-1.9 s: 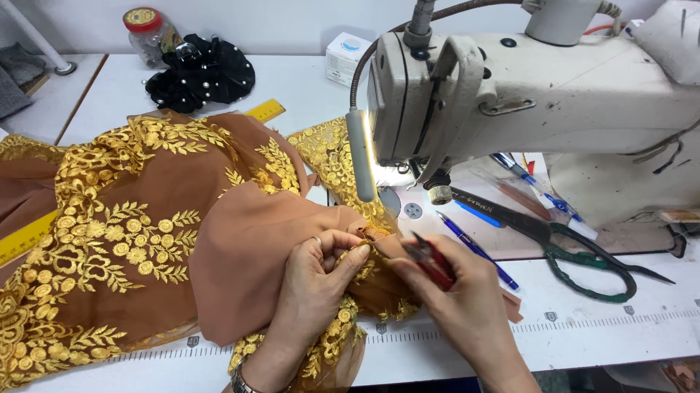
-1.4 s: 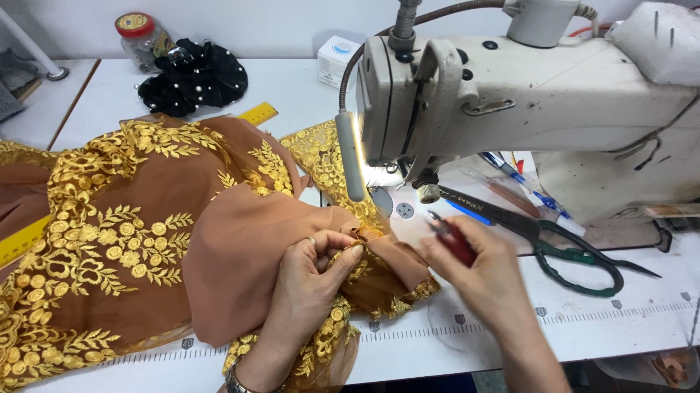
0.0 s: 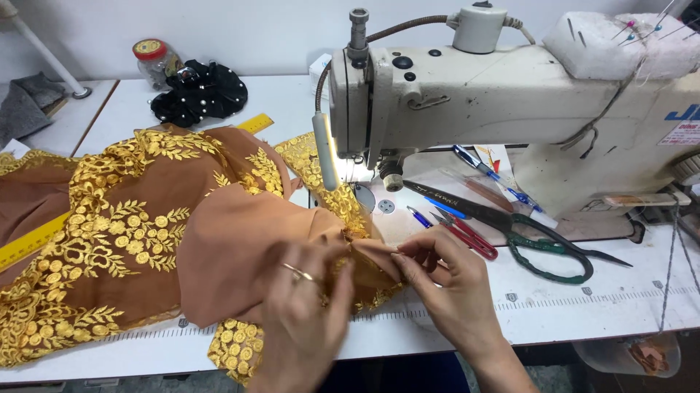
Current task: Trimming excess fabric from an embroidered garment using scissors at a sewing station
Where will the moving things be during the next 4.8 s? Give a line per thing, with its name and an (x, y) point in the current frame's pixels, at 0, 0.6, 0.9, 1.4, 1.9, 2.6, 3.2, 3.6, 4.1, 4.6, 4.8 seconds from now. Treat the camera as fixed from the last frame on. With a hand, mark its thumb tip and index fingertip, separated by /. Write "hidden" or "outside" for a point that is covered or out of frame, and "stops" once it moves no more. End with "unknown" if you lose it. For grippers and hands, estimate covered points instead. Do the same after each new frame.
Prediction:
brown garment with gold embroidery: (197, 240) (199, 237) (200, 235) (209, 231) (206, 232) (208, 232) (209, 227) (208, 223) (209, 228) (207, 232) (204, 233)
left hand: (349, 265)/(345, 245) (367, 276)/(357, 258) (366, 275)/(363, 267) (380, 271)/(359, 249) (364, 284)/(350, 251) (383, 281)/(376, 294) (379, 239)/(363, 259) (377, 238)/(348, 257) (378, 242)/(344, 261) (381, 246)/(347, 262) (380, 244)/(367, 256)
right hand: (396, 259)/(399, 255) (399, 291)/(386, 283) (427, 258)/(411, 228) (391, 347)/(384, 348) (404, 263)/(397, 268) (400, 263)/(396, 272) (387, 231)/(386, 242) (428, 225)/(421, 223) (544, 257)/(516, 216) (541, 263)/(517, 213) (536, 253)/(507, 202)

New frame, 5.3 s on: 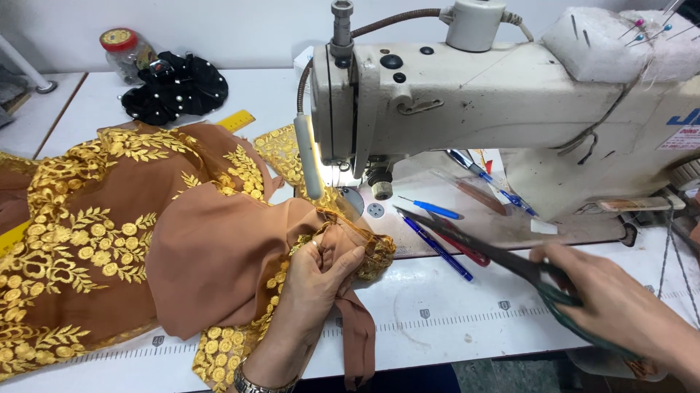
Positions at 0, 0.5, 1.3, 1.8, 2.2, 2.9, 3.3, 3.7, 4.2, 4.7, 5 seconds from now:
large green-handled tailor scissors: (532, 272) (518, 331) (512, 348) (496, 354) (488, 359) (487, 358) (487, 355) (488, 355) (521, 334) (482, 270) (470, 251)
left hand: (363, 248)/(342, 263) (361, 247)/(343, 271) (364, 244)/(352, 274) (369, 232)/(365, 259) (366, 232)/(363, 250) (366, 232)/(367, 237) (365, 232)/(360, 259) (365, 232)/(369, 245) (386, 244)/(363, 259) (377, 249)/(342, 276) (374, 246)/(337, 277)
right hand: (544, 297)/(531, 266) (542, 346)/(503, 322) (529, 363)/(500, 337) (515, 365)/(483, 385) (514, 367)/(474, 387) (509, 371)/(476, 387) (511, 368)/(476, 388) (501, 364)/(480, 390) (521, 361)/(501, 363) (460, 301)/(483, 278) (458, 280)/(472, 249)

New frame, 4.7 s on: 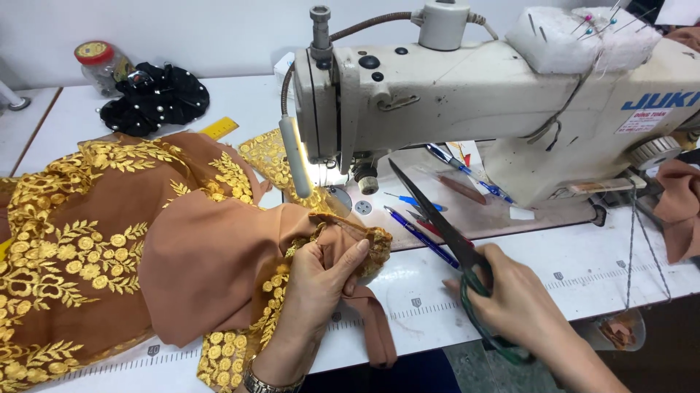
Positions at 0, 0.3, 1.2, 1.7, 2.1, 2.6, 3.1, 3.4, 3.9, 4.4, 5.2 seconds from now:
brown garment with gold embroidery: (167, 251) (166, 250) (167, 245) (166, 243) (167, 244) (167, 244) (165, 245) (164, 246) (159, 249) (166, 235) (168, 232)
large green-handled tailor scissors: (467, 255) (455, 239) (439, 222) stops
left hand: (367, 241)/(335, 270) (364, 239)/(331, 270) (363, 244)/(342, 266) (361, 242)/(331, 269) (362, 245)/(343, 271) (363, 245)/(347, 263) (360, 244)/(343, 265) (348, 247)/(337, 260) (337, 239)/(321, 262) (351, 231)/(331, 248) (347, 233)/(326, 250)
right hand: (449, 287)/(469, 263) (445, 267)/(457, 237) (391, 252)/(379, 225) (367, 253)/(364, 255) (375, 252)/(376, 253) (369, 249)/(370, 252) (374, 238)/(362, 241) (354, 239)/(360, 255) (349, 229)/(361, 256) (360, 221)/(364, 236) (363, 225)/(349, 220)

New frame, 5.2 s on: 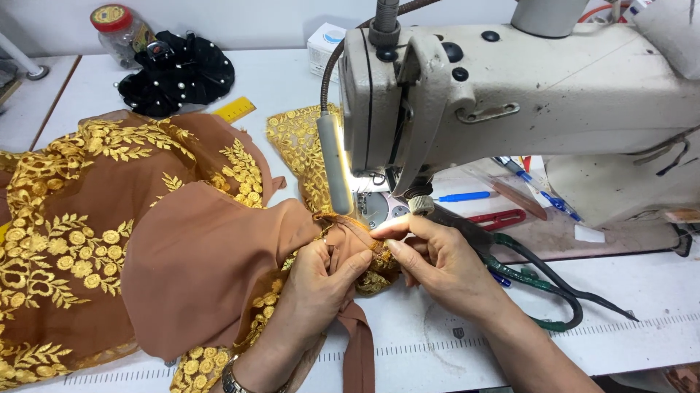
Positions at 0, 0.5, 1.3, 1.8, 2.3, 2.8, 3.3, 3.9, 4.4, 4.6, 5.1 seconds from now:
right hand: (389, 247)/(373, 238) (386, 254)/(385, 249) (386, 251)/(376, 237) (386, 250)/(378, 244) (385, 251)/(379, 243) (386, 250)/(378, 244) (386, 251)/(378, 243) (386, 251)/(378, 244) (386, 252)/(380, 245) (386, 253)/(381, 246) (387, 255)/(384, 249)

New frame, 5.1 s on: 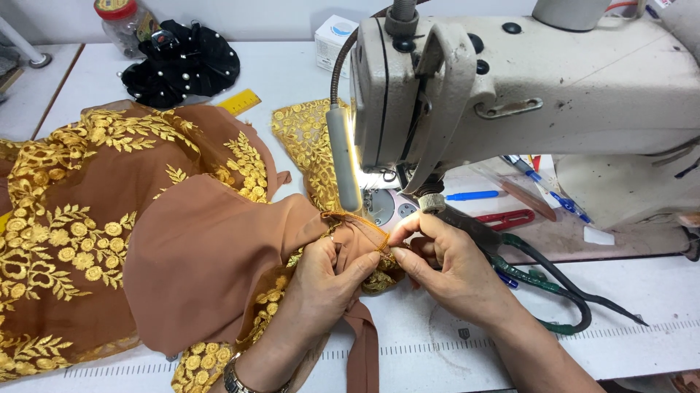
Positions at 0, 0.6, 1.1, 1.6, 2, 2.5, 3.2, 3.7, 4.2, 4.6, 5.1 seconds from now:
brown garment with gold embroidery: (160, 240) (158, 241) (158, 243) (155, 250) (159, 249) (150, 253) (147, 251) (147, 250) (148, 252) (150, 248) (152, 239)
brown-handled awl: (528, 199) (528, 199) (528, 199) (528, 199) (528, 199) (532, 196) (537, 193) (529, 201) (525, 214) (476, 231) (396, 258)
left hand: (375, 255)/(351, 270) (375, 244)/(355, 271) (374, 245)/(350, 282) (382, 251)/(341, 281) (384, 251)/(343, 280) (380, 250)/(342, 280) (379, 252)/(347, 283) (379, 254)/(345, 284) (378, 254)/(354, 283) (376, 246)/(352, 284) (372, 241)/(352, 297)
right hand: (395, 254)/(392, 248) (396, 251)/(395, 243) (475, 231)/(468, 236) (535, 241)/(528, 237) (541, 191)/(530, 189) (515, 199)/(515, 194) (520, 194)/(512, 191) (520, 203)/(511, 203) (503, 226)/(539, 235) (490, 277)/(461, 257) (388, 266)/(368, 243)

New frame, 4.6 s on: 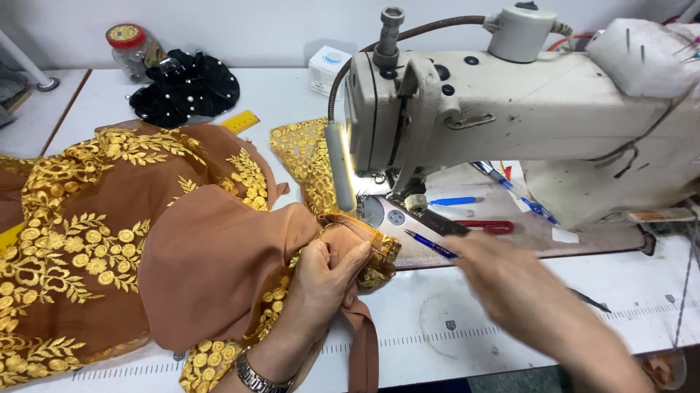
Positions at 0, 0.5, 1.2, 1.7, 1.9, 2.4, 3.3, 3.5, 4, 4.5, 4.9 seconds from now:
brown garment with gold embroidery: (170, 247) (171, 238) (173, 234) (178, 233) (178, 234) (174, 247) (175, 256) (176, 254) stops
large green-handled tailor scissors: (451, 228) (451, 228) (451, 228) (451, 228) (451, 228) (451, 228) (451, 228) (451, 228) (451, 228) (471, 246) (478, 248)
brown-handled awl: (454, 226) (389, 248) (392, 250) (394, 249) (412, 242) (416, 248) (419, 255) (417, 253) (420, 246) (431, 257) (431, 257)
left hand: (370, 244)/(350, 277) (366, 240)/(349, 289) (362, 234)/(353, 263) (364, 235)/(355, 260) (371, 245)/(346, 274) (358, 283)/(354, 292) (372, 267)/(364, 282) (380, 261)/(371, 278) (375, 253)/(342, 273) (373, 254)/(338, 276) (378, 257)/(380, 252)
right hand: (469, 266)/(444, 251) (381, 258)/(363, 239) (388, 258)/(368, 238) (391, 256)/(371, 236) (392, 250)/(381, 231) (387, 247)/(403, 266) (390, 254)/(390, 268) (390, 255)/(392, 269) (408, 240)/(405, 213) (479, 268)/(474, 231) (503, 288)/(477, 230)

